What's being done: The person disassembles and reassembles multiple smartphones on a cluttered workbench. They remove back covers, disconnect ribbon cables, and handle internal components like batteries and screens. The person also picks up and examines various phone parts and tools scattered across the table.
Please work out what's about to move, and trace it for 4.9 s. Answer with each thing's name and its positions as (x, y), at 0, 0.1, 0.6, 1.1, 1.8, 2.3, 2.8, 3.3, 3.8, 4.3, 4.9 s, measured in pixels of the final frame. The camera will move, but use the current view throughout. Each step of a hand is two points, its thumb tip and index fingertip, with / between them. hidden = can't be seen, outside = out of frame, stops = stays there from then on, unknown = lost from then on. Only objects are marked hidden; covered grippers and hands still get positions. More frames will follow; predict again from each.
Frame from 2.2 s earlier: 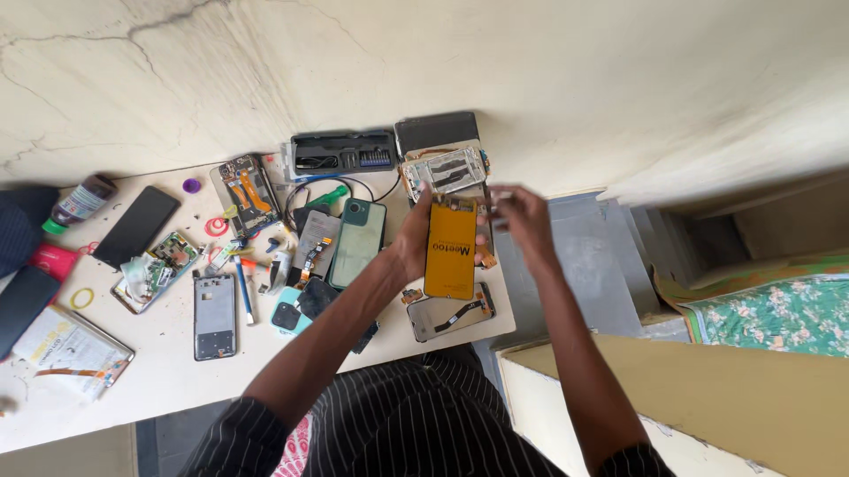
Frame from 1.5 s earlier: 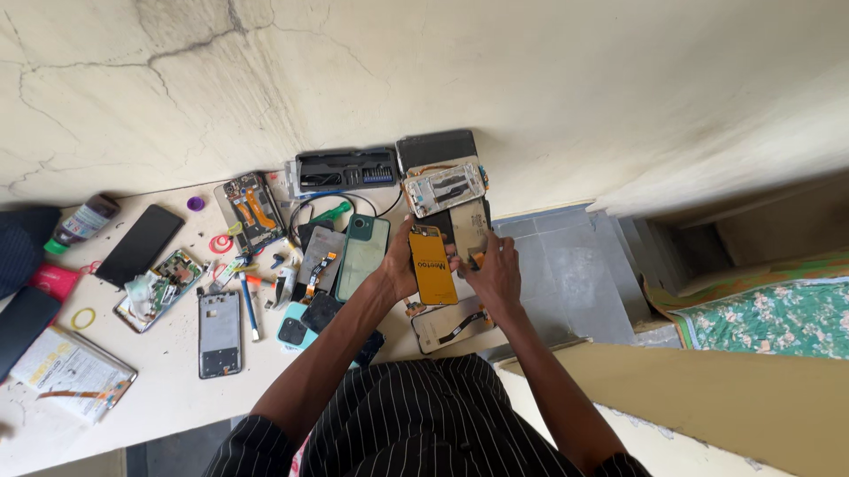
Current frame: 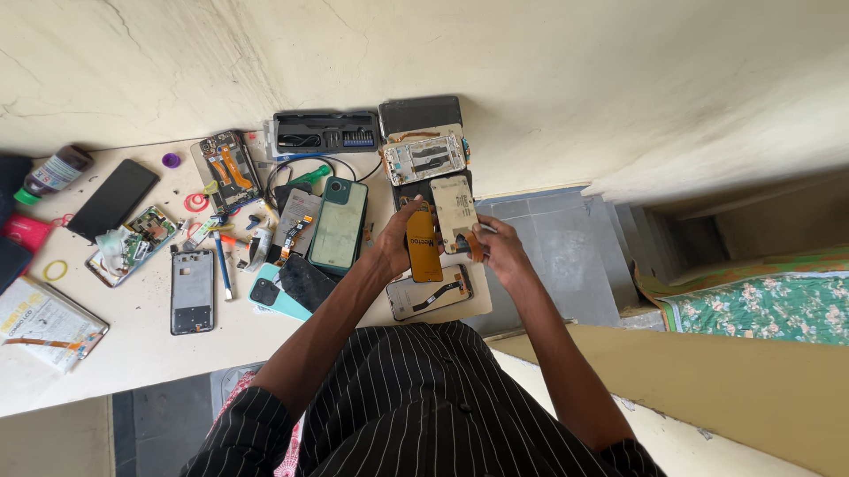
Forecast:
beige-backed screen with wide orange ribbon: (455, 212) (457, 219) (421, 244) (407, 244) (428, 249) hidden hidden hidden hidden hidden hidden
beige-backed screen with black ribbon: hidden hidden (454, 208) (455, 207) (481, 208) (440, 235) (432, 236) (426, 238) (423, 236) hidden hidden
grey-backed screen with short orange ribbon: hidden hidden hidden hidden hidden (461, 214) (462, 225) (459, 217) (504, 224) (441, 233) (453, 229)
left hand: (420, 196)/(436, 210) (419, 195)/(441, 208) (415, 208)/(428, 213) (409, 210)/(421, 217) (434, 207)/(451, 217) (438, 217)/(450, 216) (436, 226)/(446, 225) (429, 209)/(439, 215) (427, 207)/(438, 213) (437, 204)/(446, 215) (413, 205)/(440, 214)
right hand: (475, 226)/(469, 222) (477, 234)/(470, 227) (467, 233)/(484, 223) (446, 240)/(472, 202) (511, 214)/(502, 220) (472, 247)/(464, 260) (469, 235)/(484, 216) (450, 248)/(476, 205) (524, 223)/(498, 209) (463, 224)/(451, 213) (472, 228)/(464, 210)

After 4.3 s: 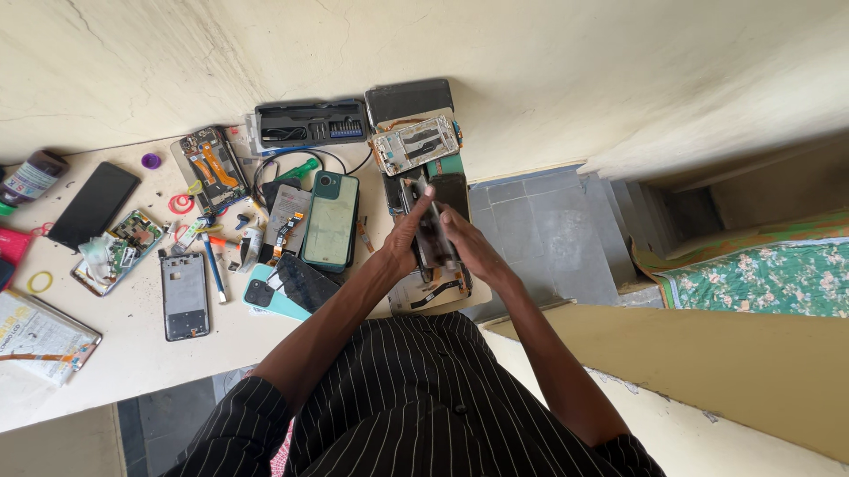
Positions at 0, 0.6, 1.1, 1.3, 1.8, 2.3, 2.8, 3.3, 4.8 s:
grey-backed screen with short orange ribbon: (432, 225) (445, 220) (445, 221) (443, 223) (414, 240) (408, 240) (414, 236) hidden hidden
tan-backed screen with folded orange ribbon: (452, 196) hidden hidden hidden (444, 221) (450, 215) (470, 207) (413, 235) (402, 246)
tan-backed screen with long ribbon and black patch: hidden hidden hidden hidden hidden hidden (436, 207) (436, 207) (471, 209)
left hand: (426, 196)/(437, 206) (402, 198)/(431, 205) (405, 197)/(421, 199) (404, 199)/(406, 188) (402, 201)/(402, 189) (395, 195)/(403, 197) (403, 193)/(410, 183) (401, 193)/(425, 192) (389, 191)/(413, 191)
right hand: (455, 215)/(442, 204) (465, 219)/(456, 200) (466, 222)/(457, 203) (464, 221)/(457, 201) (447, 217)/(466, 190) (457, 230)/(479, 195) (511, 193)/(473, 190) (456, 204)/(441, 211) (507, 208)/(468, 200)

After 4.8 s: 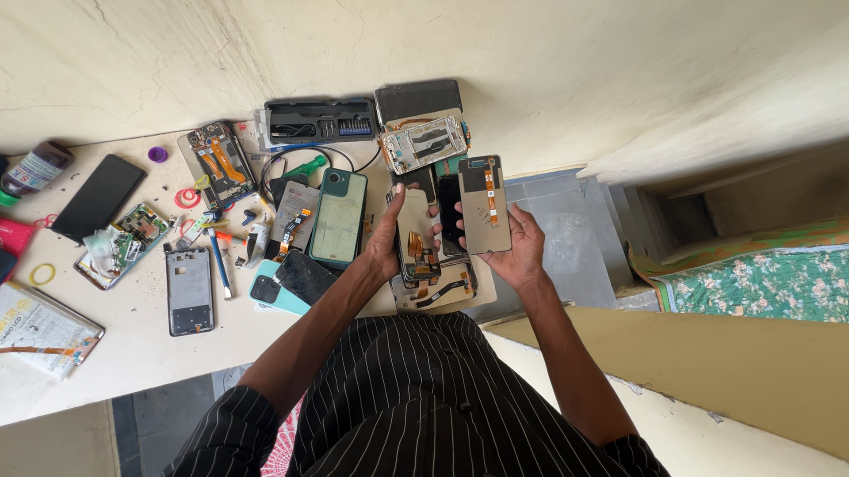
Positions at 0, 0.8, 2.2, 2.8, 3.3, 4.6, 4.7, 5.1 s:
tan-backed screen with folded orange ribbon: (417, 238) (418, 262) (411, 265) hidden hidden hidden hidden hidden
tan-backed screen with long ribbon and black patch: (484, 204) (452, 227) (446, 215) (434, 233) (417, 237) (428, 281) (431, 282) (436, 272)
left hand: (397, 186)/(420, 187) (420, 208)/(437, 198) (388, 183)/(442, 187) (411, 191)/(430, 177) (411, 211)/(392, 192) (405, 294)/(410, 264) (405, 293)/(408, 266) (414, 288)/(407, 258)
right hand: (515, 205)/(476, 197) (492, 183)/(465, 201) (489, 175)/(479, 166) (466, 203)/(462, 191) (427, 293)/(436, 235) (448, 302)/(429, 260) (457, 299)/(432, 260) (456, 294)/(438, 249)

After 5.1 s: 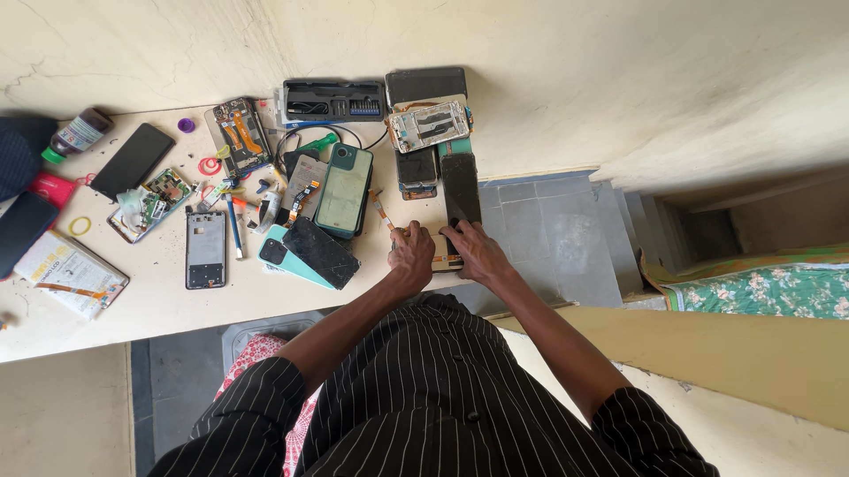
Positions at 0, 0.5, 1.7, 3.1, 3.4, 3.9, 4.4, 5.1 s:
white-backed screen with orange ribbon: (460, 189) (466, 186) (460, 164) (482, 169) (482, 171) (481, 171) (479, 171) (481, 187)
left hand: (419, 268)/(415, 239) (453, 248)/(430, 211) (439, 143)/(459, 151) (412, 147)/(427, 154) (414, 147)/(430, 153) (417, 150)/(434, 155) (414, 151)/(431, 157) (413, 145)/(439, 169)
right hand: (459, 277)/(445, 231) (450, 219)/(489, 162) (446, 179)/(477, 140) (496, 158)/(485, 148) (498, 160)/(486, 151) (509, 150)/(484, 154) (506, 150)/(481, 154) (494, 159)/(475, 160)

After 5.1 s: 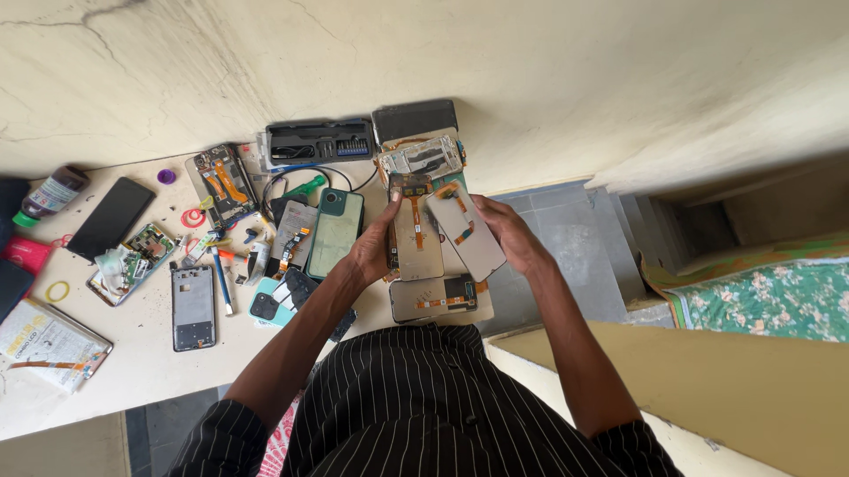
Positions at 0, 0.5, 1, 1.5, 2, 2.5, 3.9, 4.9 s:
white-backed screen with orange ribbon: (466, 231) (456, 209) (465, 181) (476, 209) (471, 218) (438, 229) (425, 272) (429, 297)
large brown-backed screen with orange ribbon: (417, 232) (401, 215) (419, 224) (419, 223) (421, 224) (398, 208) (406, 209) (406, 205)
left hand: (392, 197)/(422, 213) (415, 208)/(412, 196) (405, 193)/(421, 196) (399, 197)/(420, 195) (400, 200)/(418, 197) (411, 207)/(421, 209) (391, 191)/(395, 193) (393, 185)/(389, 174)
right hand: (476, 203)/(458, 201) (481, 220)/(479, 192) (488, 188)/(480, 188) (499, 193)/(485, 196) (491, 198)/(476, 202) (450, 213)/(450, 213) (450, 305)/(424, 256) (440, 184)/(422, 145)

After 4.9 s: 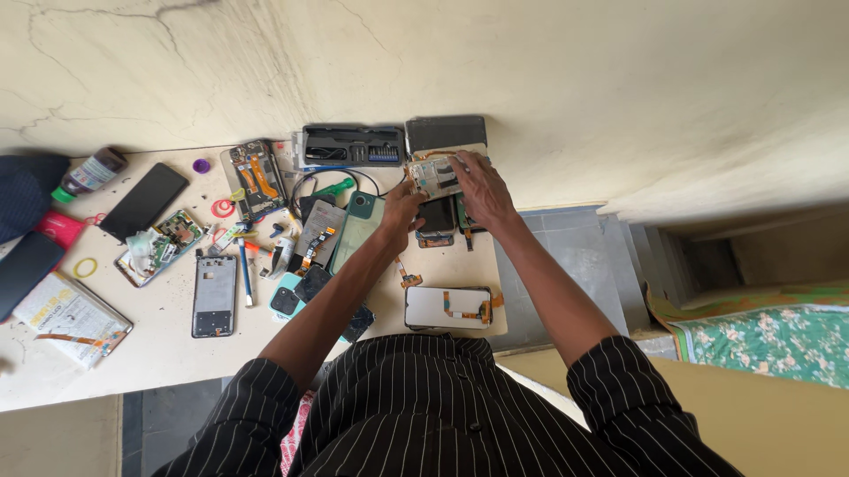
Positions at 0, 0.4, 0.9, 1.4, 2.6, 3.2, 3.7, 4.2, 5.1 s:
white phone with exposed frame: (444, 175) (448, 175) (463, 193) (452, 211) (445, 259) (453, 231) stops
left hand: (422, 196)/(418, 185) (413, 202)/(402, 179) (419, 171)/(435, 181) (421, 198)/(426, 199) (426, 222)/(428, 220) (435, 217)/(444, 212) stops
right hand: (468, 199)/(456, 160) (460, 203)/(456, 160) (485, 184)/(457, 201) (461, 219)/(464, 196) (449, 272)/(457, 237) (464, 245)/(468, 227) (463, 248)/(468, 226) (473, 239)/(467, 229) (476, 241)/(469, 232)

